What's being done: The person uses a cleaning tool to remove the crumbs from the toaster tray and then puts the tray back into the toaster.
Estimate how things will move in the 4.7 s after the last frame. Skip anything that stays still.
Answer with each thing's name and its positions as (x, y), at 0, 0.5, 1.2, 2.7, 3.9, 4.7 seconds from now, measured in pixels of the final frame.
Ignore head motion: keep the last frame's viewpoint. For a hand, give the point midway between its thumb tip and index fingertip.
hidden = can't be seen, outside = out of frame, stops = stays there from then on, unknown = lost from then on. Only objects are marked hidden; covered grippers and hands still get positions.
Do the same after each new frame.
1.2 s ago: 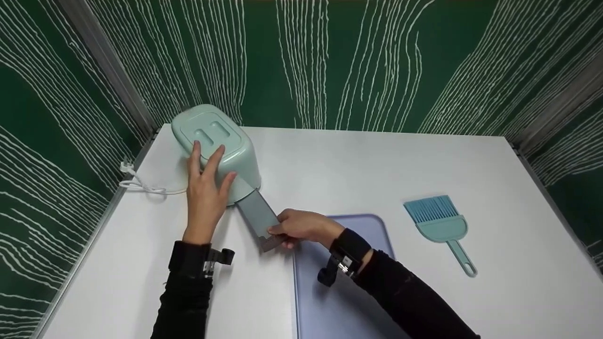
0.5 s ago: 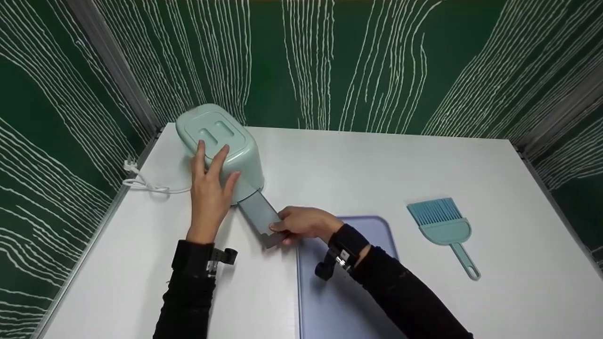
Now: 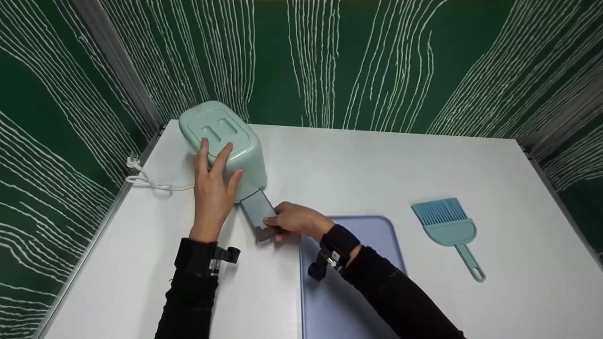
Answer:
grey toaster crumb tray: (260, 215) (259, 211) (261, 210) (258, 206) (256, 199) (254, 197)
right hand: (277, 222) (281, 214) (280, 209) (281, 217) (269, 206) (265, 204)

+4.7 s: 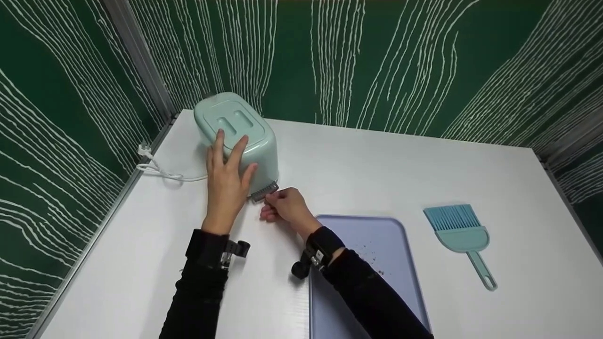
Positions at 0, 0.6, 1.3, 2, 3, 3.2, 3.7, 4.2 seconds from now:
left hand: (264, 150) (265, 150) (264, 151) (264, 151) (264, 150) (264, 151) (270, 153) (281, 159)
right hand: (276, 200) (277, 197) (277, 196) (276, 194) (277, 192) (275, 194) (286, 196) (307, 189)

